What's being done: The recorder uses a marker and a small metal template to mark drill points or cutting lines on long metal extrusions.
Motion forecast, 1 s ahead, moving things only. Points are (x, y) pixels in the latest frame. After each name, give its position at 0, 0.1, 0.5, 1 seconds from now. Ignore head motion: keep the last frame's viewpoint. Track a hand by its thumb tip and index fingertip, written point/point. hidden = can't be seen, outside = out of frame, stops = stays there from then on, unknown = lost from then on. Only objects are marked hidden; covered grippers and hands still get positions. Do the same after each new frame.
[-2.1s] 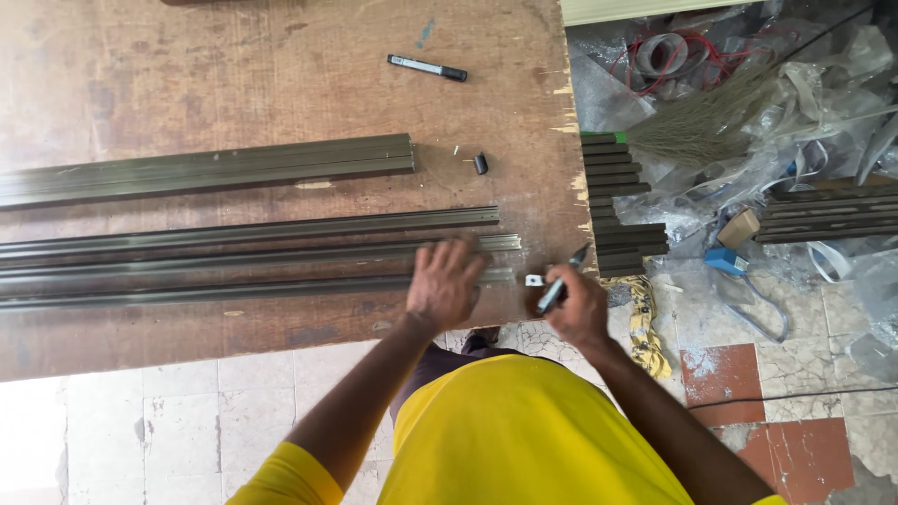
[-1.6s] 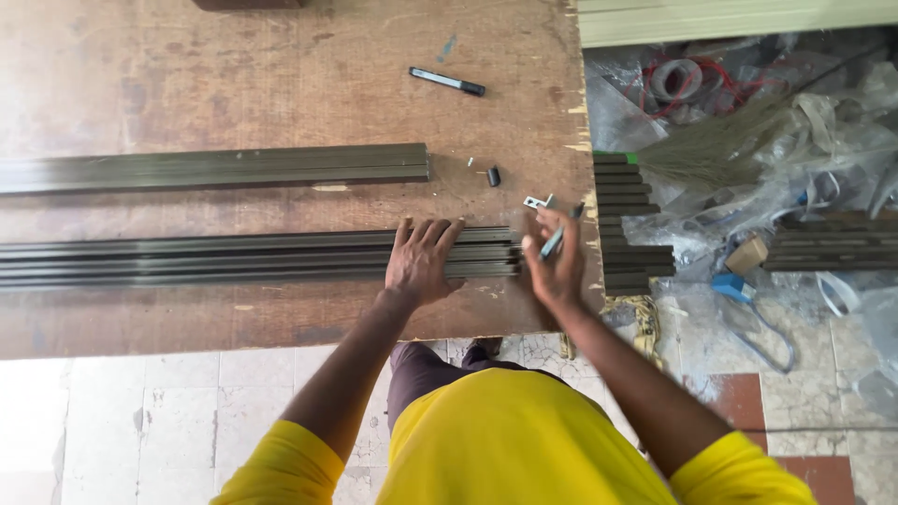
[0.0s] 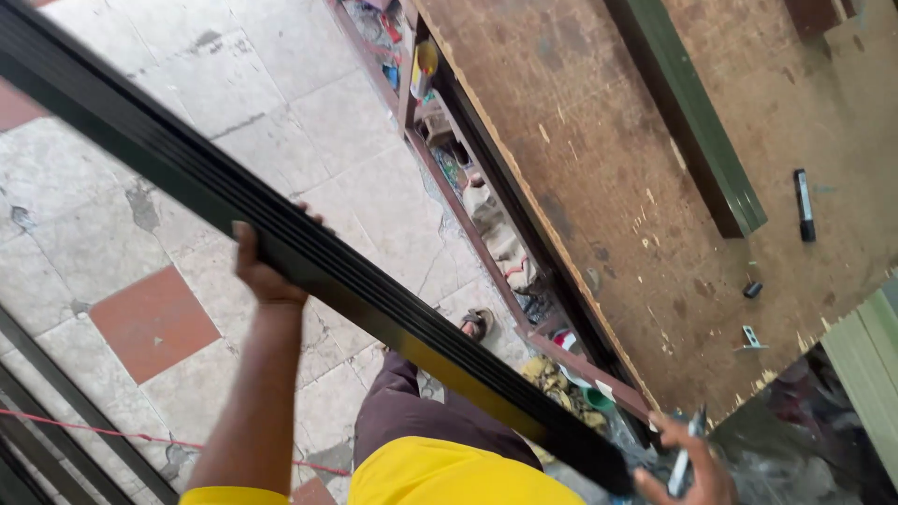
uncapped black marker: (685, 456) (679, 410) (627, 287) (632, 368)
bundle of dark metal extrusions: (309, 260) (291, 272) (305, 265) (460, 267)
left hand: (236, 228)/(292, 202) (185, 238)/(245, 208) (204, 259)/(230, 231) (530, 329)/(528, 297)
right hand: (638, 462)/(660, 426) (632, 434)/(656, 393) (596, 323)/(607, 275) (596, 382)/(618, 346)

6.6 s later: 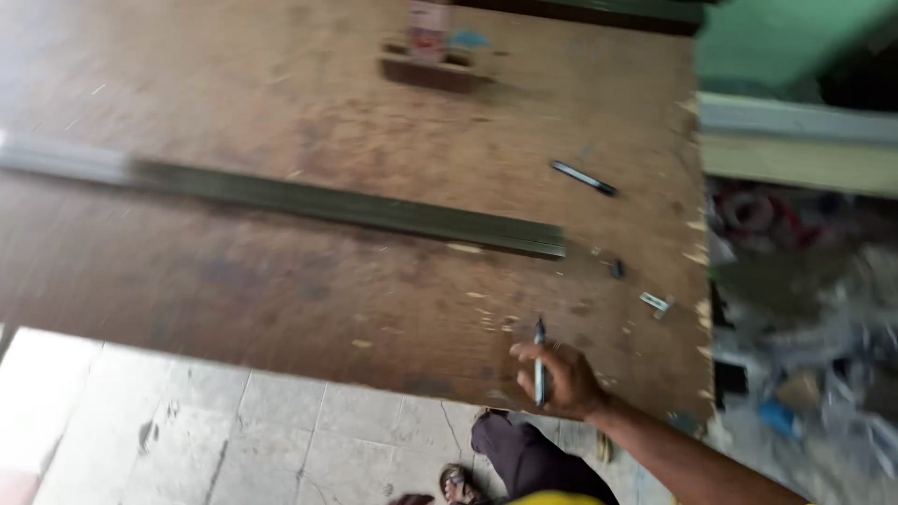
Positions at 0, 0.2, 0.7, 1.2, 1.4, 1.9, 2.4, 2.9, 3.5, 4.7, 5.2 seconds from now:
uncapped black marker: (540, 362) (655, 310) (647, 327) (587, 294) (587, 304) (607, 310) (581, 304) (594, 304) (619, 324) (592, 309) (595, 317)
small metal template: (655, 303) (649, 309) (635, 321) (568, 278) (567, 283) (566, 290) (556, 289) (559, 291) (600, 300) (561, 291) (561, 297)
long olive metal extrusion: (281, 205) (281, 205) (348, 237) (346, 231) (348, 228) (337, 238) (333, 240) (326, 244) (320, 260) stops
long olive metal extrusion: (281, 195) (281, 195) (281, 195) (281, 195) (281, 195) (281, 195) (281, 195) (281, 195) (347, 214) (354, 225) (346, 229)
left hand: (412, 495)/(405, 476) (456, 404)/(453, 395) (523, 268)/(524, 248) (559, 304)/(562, 287) (557, 306)/(561, 291) (551, 311)/(552, 301) (551, 308)/(554, 298) (542, 313)/(544, 300) (512, 268)/(521, 256) (554, 314)/(555, 298) (550, 318)/(555, 296)
right hand: (529, 371)/(526, 351) (630, 316)/(645, 305) (634, 349)/(639, 327) (570, 304)/(578, 283) (571, 313)/(575, 293) (582, 298)/(585, 294) (570, 301)/(574, 290) (574, 292)/(584, 296) (599, 326)/(615, 311) (577, 305)/(584, 296) (578, 306)/(582, 302)

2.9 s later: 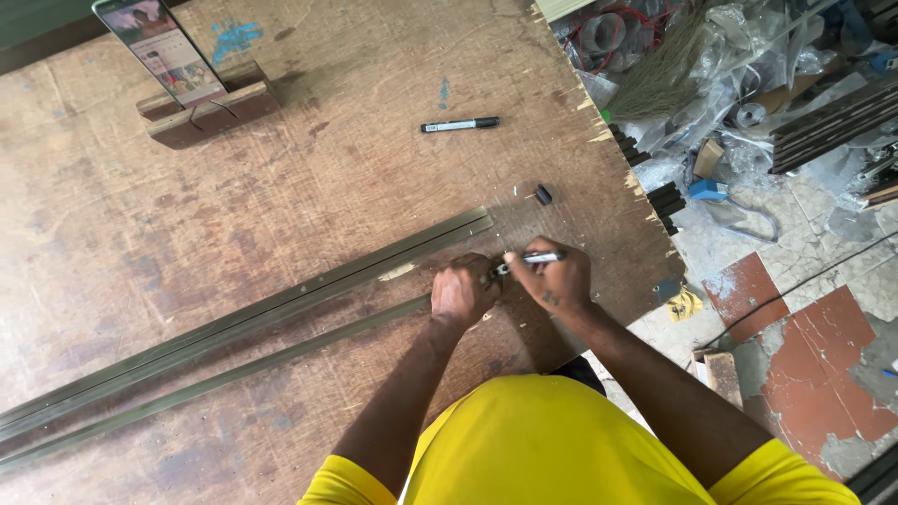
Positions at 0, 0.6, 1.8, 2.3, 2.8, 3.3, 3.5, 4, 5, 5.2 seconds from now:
uncapped black marker: (536, 258) (566, 265) (539, 274) (542, 267) (499, 256) (508, 249) (525, 244) (530, 238) (508, 250) (503, 249)
small metal template: (500, 269) (542, 266) (502, 277) (505, 278) (495, 254) (497, 256) (497, 256) (487, 254) (477, 262) (475, 263)
long olive metal extrusion: (246, 369) (252, 390) stops
long olive metal extrusion: (246, 324) (241, 337) (259, 343) (254, 345) (249, 353) (242, 364) stops
long olive metal extrusion: (241, 313) (241, 313) (241, 313) (241, 313) (264, 312) (282, 311) (235, 334) (235, 331) (228, 329) (228, 330)
left hand: (493, 287)/(488, 271) (443, 264)/(445, 245) (505, 288)/(498, 270) (503, 291)/(497, 264) (484, 265)/(479, 243) (463, 268)/(436, 268) (482, 259)/(477, 251) (483, 264)/(472, 250) (481, 268)/(472, 250) (481, 273)/(470, 248)
right hand: (513, 257)/(523, 254) (550, 275)/(558, 255) (522, 278)/(525, 265) (523, 265)/(524, 258) (486, 267)/(493, 233) (491, 259)/(494, 234) (509, 262)/(510, 236) (514, 242)/(512, 226) (500, 258)/(494, 245) (495, 254)/(496, 245)

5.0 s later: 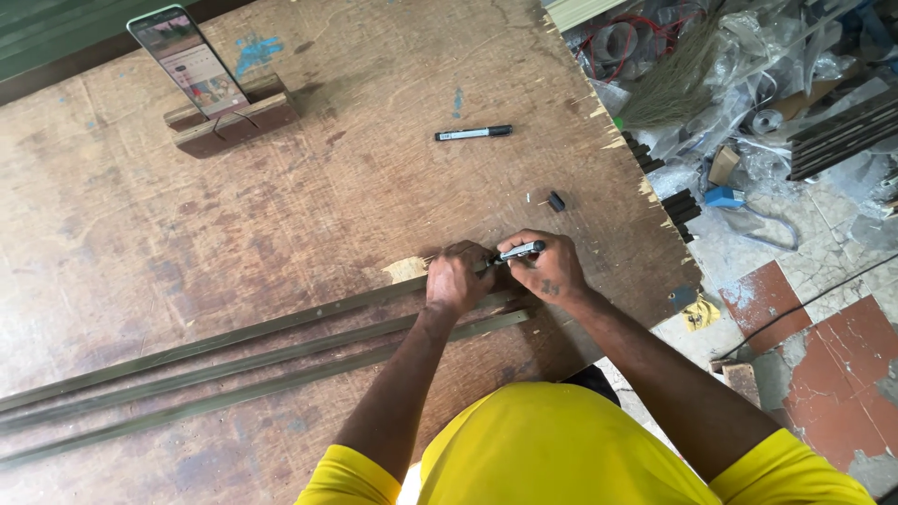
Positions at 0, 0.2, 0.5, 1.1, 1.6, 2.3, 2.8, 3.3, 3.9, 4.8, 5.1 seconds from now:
uncapped black marker: (519, 251) (514, 250) (518, 253) (545, 245) (523, 252) (519, 263) (532, 243) (542, 237) (577, 242) (544, 259) (535, 264)
small metal template: (488, 264) (486, 264) (496, 263) (521, 254) (492, 266) (488, 266) (493, 262) (503, 247) (552, 248) (525, 270) (508, 276)
long olive metal extrusion: (255, 362) (255, 362) (255, 362) (255, 362) (255, 362) (255, 362) (255, 362) (255, 362) (265, 357) (269, 346) (270, 346)
long olive metal extrusion: (247, 332) (246, 334) (245, 339) (253, 322) (250, 324) (252, 320) (248, 321) (251, 310) (266, 313) stops
left hand: (493, 271)/(483, 253) (493, 275)/(481, 251) (484, 278)/(478, 251) (455, 286)/(461, 262) (496, 283)/(488, 242) (493, 283)/(492, 247) (491, 282)/(490, 243) (477, 280)/(482, 249) (479, 292)/(477, 267) (484, 291)/(485, 272) (513, 292)/(507, 248)
right hand: (511, 259)/(504, 247) (507, 255)/(507, 247) (510, 258)/(512, 243) (533, 257)/(538, 236) (521, 269)/(518, 244) (507, 265)/(509, 255) (508, 252)/(514, 245) (526, 254)/(533, 232) (559, 255)/(567, 234) (538, 278)/(538, 255) (532, 285)/(530, 258)

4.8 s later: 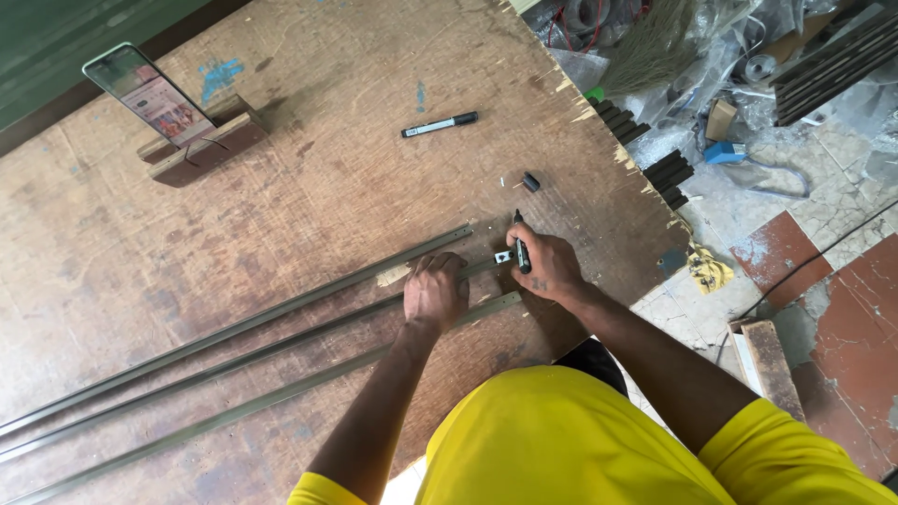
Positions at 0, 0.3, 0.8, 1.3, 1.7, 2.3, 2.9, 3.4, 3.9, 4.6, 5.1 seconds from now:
uncapped black marker: (522, 244) (511, 250) (530, 253) (510, 265) (501, 258) (560, 237) (553, 269) (537, 288) (546, 285) (530, 298) (546, 289)
small metal template: (504, 257) (487, 265) (490, 265) (489, 264) (509, 256) (537, 243) (528, 276) (515, 294) stops
long olive metal extrusion: (267, 400) (267, 400) (267, 400) (267, 400) (267, 400) (263, 395) (265, 380) (273, 375) stops
left hand: (465, 281)/(465, 262) (494, 279)/(484, 236) (501, 282)/(491, 246) (496, 282)/(490, 250) (490, 279)/(488, 249) (476, 296)/(475, 275) (463, 325)/(467, 297) (467, 317)/(469, 298) (523, 310)/(512, 272) (505, 305)/(513, 276) (519, 314)/(510, 274)
right hand: (518, 263)/(515, 240) (511, 271)/(506, 244) (511, 255)/(513, 246) (501, 265)/(500, 257) (493, 264)/(495, 255) (544, 250)/(547, 235) (543, 285)/(542, 268) (535, 304)/(526, 286) (535, 295)/(527, 277) (518, 302)/(515, 289) (526, 289)/(531, 275)

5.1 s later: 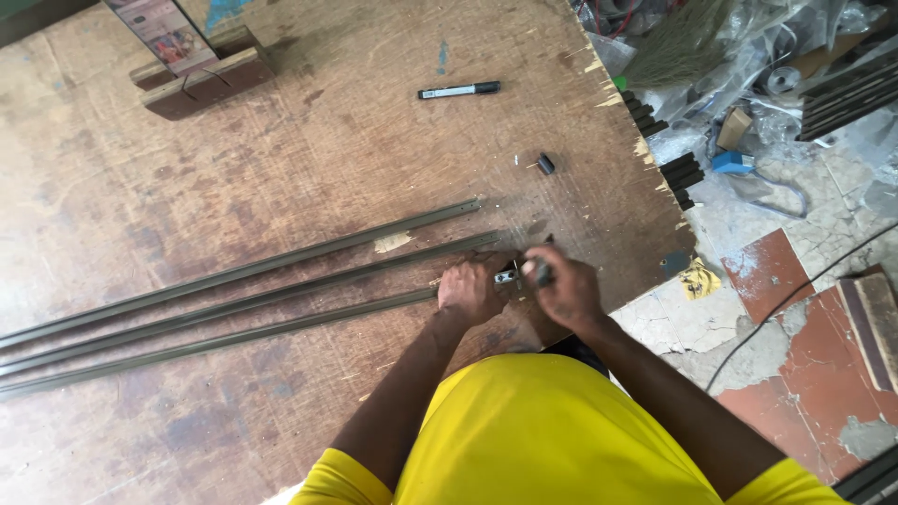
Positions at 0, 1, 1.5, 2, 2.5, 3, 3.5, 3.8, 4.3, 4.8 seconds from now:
uncapped black marker: (543, 272) (514, 237) (569, 215) (466, 238) (419, 239) (525, 227) (568, 206) (565, 226) (517, 260) (533, 262)
small metal template: (507, 276) (554, 234) (554, 234) (554, 234) (554, 234) (552, 229) (550, 223) (549, 244) (485, 269) (490, 268)
long olive metal extrusion: (253, 334) (232, 324) (235, 324) (237, 325) (238, 326) (247, 317) (232, 318) (235, 329) (243, 349) (243, 346)
long olive metal extrusion: (250, 302) (231, 310) (231, 312) (230, 313) (230, 315) (237, 304) (226, 306) (235, 312) stops
long olive metal extrusion: (240, 272) (227, 300) (227, 302) (226, 303) (226, 305) (234, 295) (222, 296) (232, 301) stops
left hand: (513, 295)/(508, 254) (330, 311)/(302, 251) (113, 258)/(68, 220) outside outside (423, 287)/(403, 222) (419, 277)/(414, 245) (419, 259)/(415, 244) (489, 277)/(478, 264) (487, 279)/(478, 266)
right hand: (523, 270)/(529, 257) (485, 250)/(502, 218) (536, 221)/(555, 195) (429, 295)/(435, 223) (418, 281)/(396, 237) (496, 226)/(510, 197) (547, 227)/(553, 202) (555, 248)/(555, 231) (506, 281)/(500, 255) (511, 263)/(514, 254)

